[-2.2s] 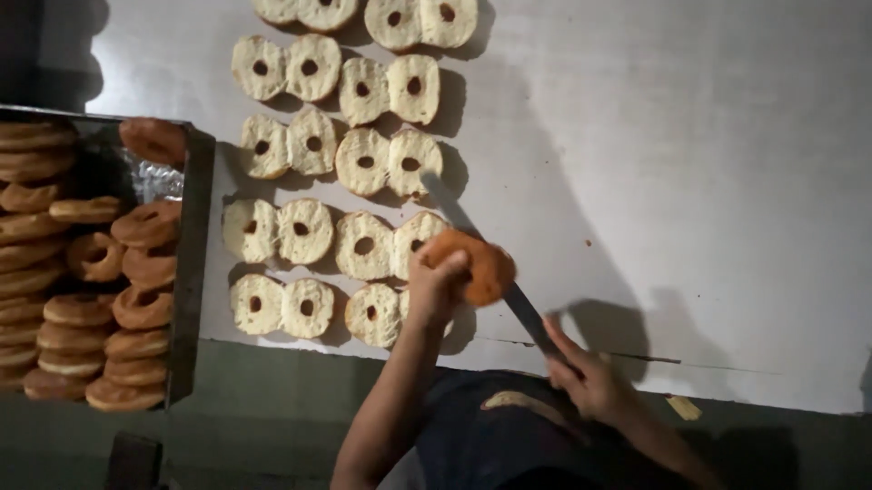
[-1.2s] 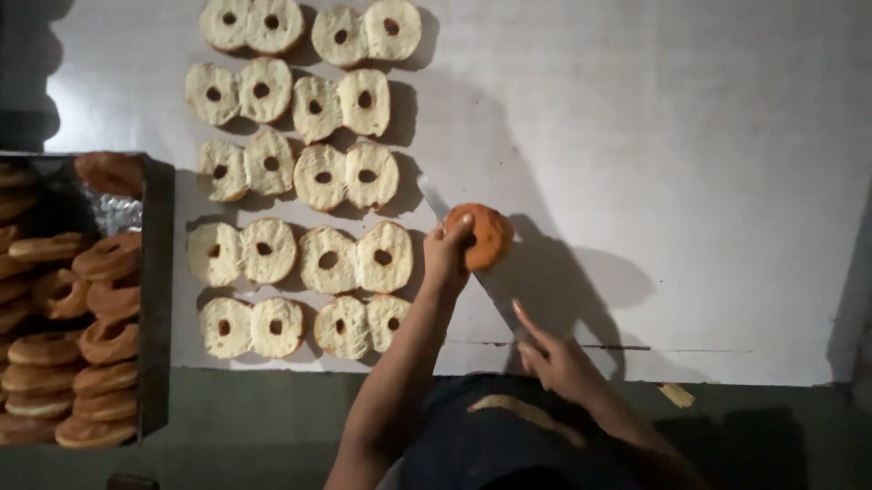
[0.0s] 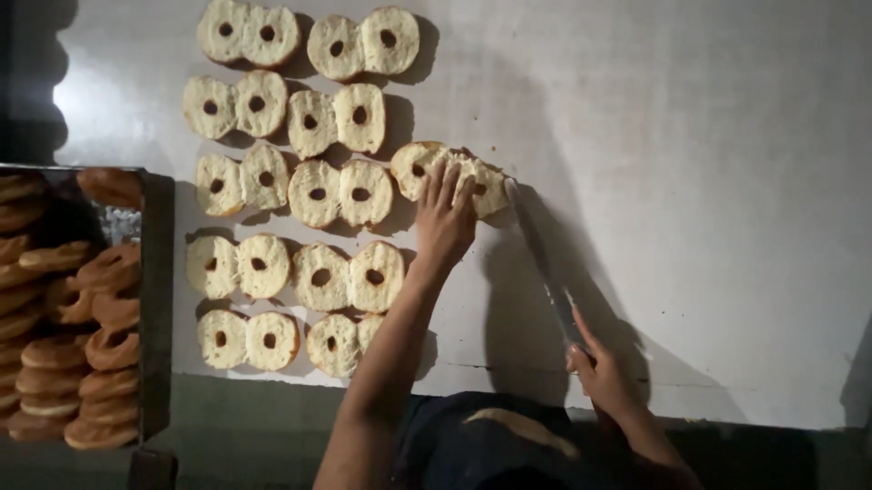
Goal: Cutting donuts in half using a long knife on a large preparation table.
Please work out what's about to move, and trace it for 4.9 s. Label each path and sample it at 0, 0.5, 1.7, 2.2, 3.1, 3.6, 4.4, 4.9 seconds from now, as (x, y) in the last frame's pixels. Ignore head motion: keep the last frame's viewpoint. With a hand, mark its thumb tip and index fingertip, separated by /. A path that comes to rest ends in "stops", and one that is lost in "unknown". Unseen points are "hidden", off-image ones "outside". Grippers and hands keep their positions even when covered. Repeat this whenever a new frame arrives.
long steel knife: (548, 275) (650, 245) (437, 246) (277, 282) (71, 299) (135, 283) (115, 294) (85, 313)
golden ring donut: (450, 178) (478, 72) (472, 41) stops
golden ring donut: hidden hidden hidden (54, 365) (113, 346) (52, 332) stops
golden ring donut: hidden hidden hidden hidden hidden (65, 464) outside (166, 407)
left hand: (473, 200)/(470, 173) (511, 84)/(498, 50) (11, 422)/outside outside outside (66, 447)/(46, 465) outside (127, 433)/(158, 359)
right hand: (572, 353)/(576, 313) (633, 330)/(657, 301) (457, 321)/(452, 308) (313, 406)/(312, 357) (154, 435)/(159, 393) (188, 392)/(190, 360) (206, 419)/(203, 397) (216, 455)/(208, 368)

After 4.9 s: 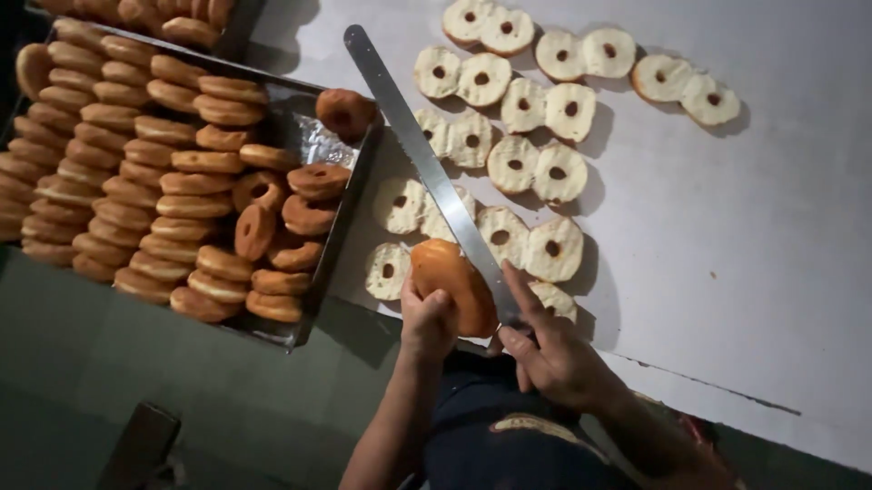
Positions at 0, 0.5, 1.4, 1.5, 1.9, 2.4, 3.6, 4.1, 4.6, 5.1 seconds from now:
long steel knife: (439, 188) (516, 302) (560, 298) (599, 311) (755, 339) (717, 300) (617, 205) (494, 226) (611, 213) (623, 314)
golden ring donut: (255, 231) (255, 231) (255, 231) (255, 231) (255, 231) (255, 231) (247, 239) (377, 256) (583, 312) (542, 272)
golden ring donut: (454, 287) (464, 252) (553, 245) (590, 234) (672, 192) (635, 200) (650, 142) stops
left hand: (439, 293)/(444, 251) (467, 245)/(454, 214) (555, 230)/(552, 219) (592, 219)/(588, 210) (699, 222)/(695, 171) (630, 204)/(635, 183) (258, 251)/(230, 243) (348, 264)/(353, 234) (616, 315)/(611, 268) (582, 270)/(571, 246)
right hand: (506, 333)/(507, 262) (563, 394)/(553, 338) (590, 388)/(592, 337) (635, 412)/(636, 362) (789, 429)/(788, 379) (748, 369)/(746, 328) (631, 297)/(643, 249) (539, 302)/(533, 252) (676, 349)/(669, 282) (691, 406)/(679, 348)

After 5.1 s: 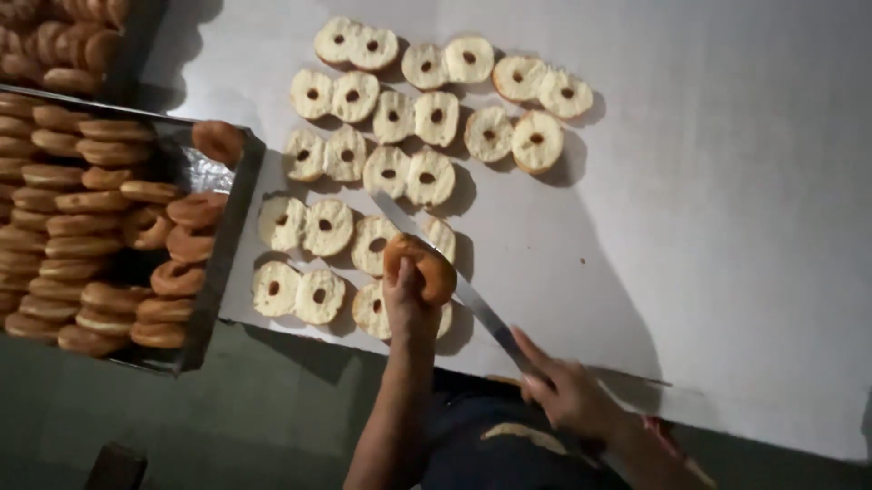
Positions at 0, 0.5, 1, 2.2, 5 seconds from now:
long steel knife: (470, 299) (455, 283) (451, 267) (582, 346) (350, 188)
golden ring donut: (420, 269) (418, 258) (427, 248) (519, 201) hidden
left hand: (418, 263)/(417, 242) (408, 245)/(414, 228) (411, 241)/(419, 225) (523, 201)/(503, 188) (346, 327)/(324, 272)
right hand: (533, 380)/(522, 325) (496, 358)/(488, 299) (494, 344)/(486, 292) (630, 442)/(629, 390) (433, 230)/(414, 195)

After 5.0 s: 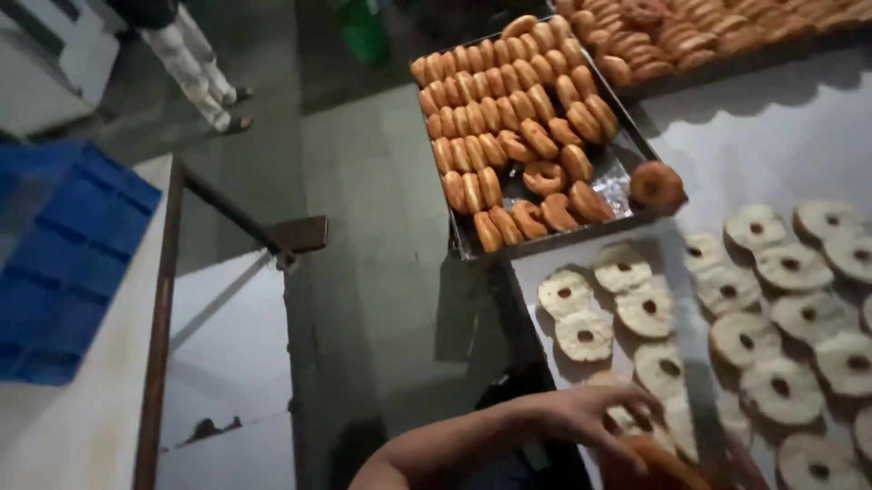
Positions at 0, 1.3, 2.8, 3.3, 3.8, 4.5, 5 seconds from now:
long steel knife: (695, 354) (601, 310) (558, 360) (538, 328) (551, 333) (549, 371) outside
golden ring donut: (654, 465) (570, 370) (525, 310) (526, 315) (559, 328) (563, 365) (637, 400)
left hand: (636, 447)/(651, 391) (555, 365)/(581, 342) (515, 296)/(522, 280) (519, 298)/(524, 283) (550, 321)/(565, 300) (562, 358)/(566, 342) (666, 410)/(660, 385)
right hand: (712, 465)/(734, 426) (615, 441)/(631, 381) outside/(589, 425) (564, 444)/(570, 381) (579, 438)/(583, 396) outside/(586, 434) outside

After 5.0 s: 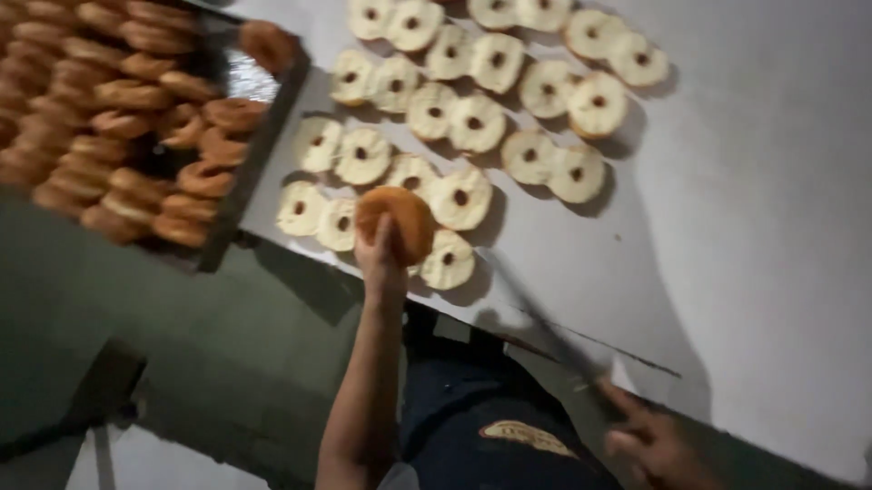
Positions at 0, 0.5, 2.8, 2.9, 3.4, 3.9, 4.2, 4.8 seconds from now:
long steel knife: (552, 333) (655, 329) (463, 123) (420, 119) (355, 129) (336, 158) (380, 202) (407, 257)
golden ring donut: (395, 226) (562, 257) (536, 218) stops
golden ring donut: (140, 188) (140, 188) (101, 193) (105, 188) (75, 165) (308, 225) (418, 283) (358, 267)
left hand: (397, 219)/(386, 203) (576, 278)/(576, 230) (122, 185)/(86, 178) (104, 177)/(44, 178) (79, 178)/outside (266, 236)/(298, 197) (396, 297)/(413, 258) (339, 274)/(338, 231)
right hand: (612, 430)/(605, 379) (654, 418)/(673, 377) (455, 229)/(472, 188) (431, 223)/(444, 180) (393, 224)/(397, 180) (397, 278)/(397, 220) (484, 324)/(468, 268) (516, 333)/(486, 286)

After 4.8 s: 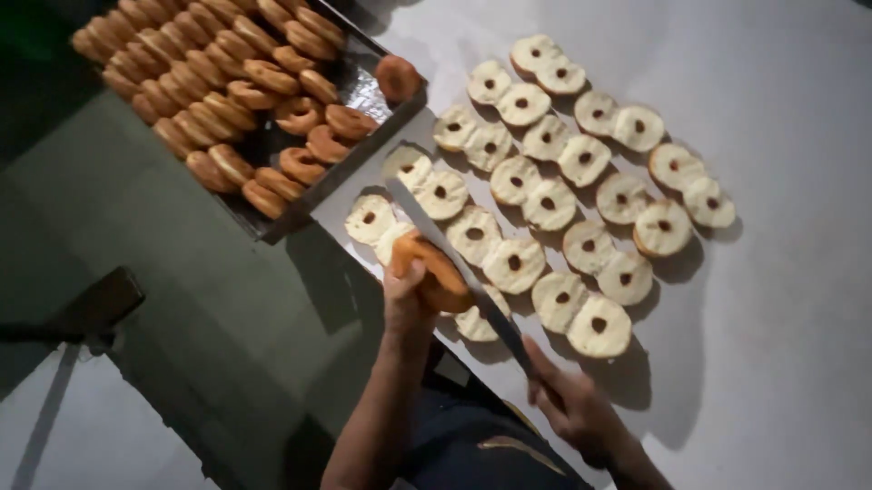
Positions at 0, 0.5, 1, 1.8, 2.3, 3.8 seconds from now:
long steel knife: (470, 283) (423, 245) (431, 272) (420, 259) (481, 354) outside
golden ring donut: (432, 272) (394, 252) (374, 230) (421, 251) (431, 247) (511, 350)
left hand: (423, 269)/(430, 235) (385, 248)/(402, 215) (360, 219)/(377, 199) (409, 235)/(414, 223) (415, 230)/(425, 223) (472, 345)/(474, 320)
right hand: (542, 392)/(532, 337) (492, 354)/(479, 296) (485, 362)/(475, 308) (467, 352)/(456, 299) (552, 467)/(545, 417) outside

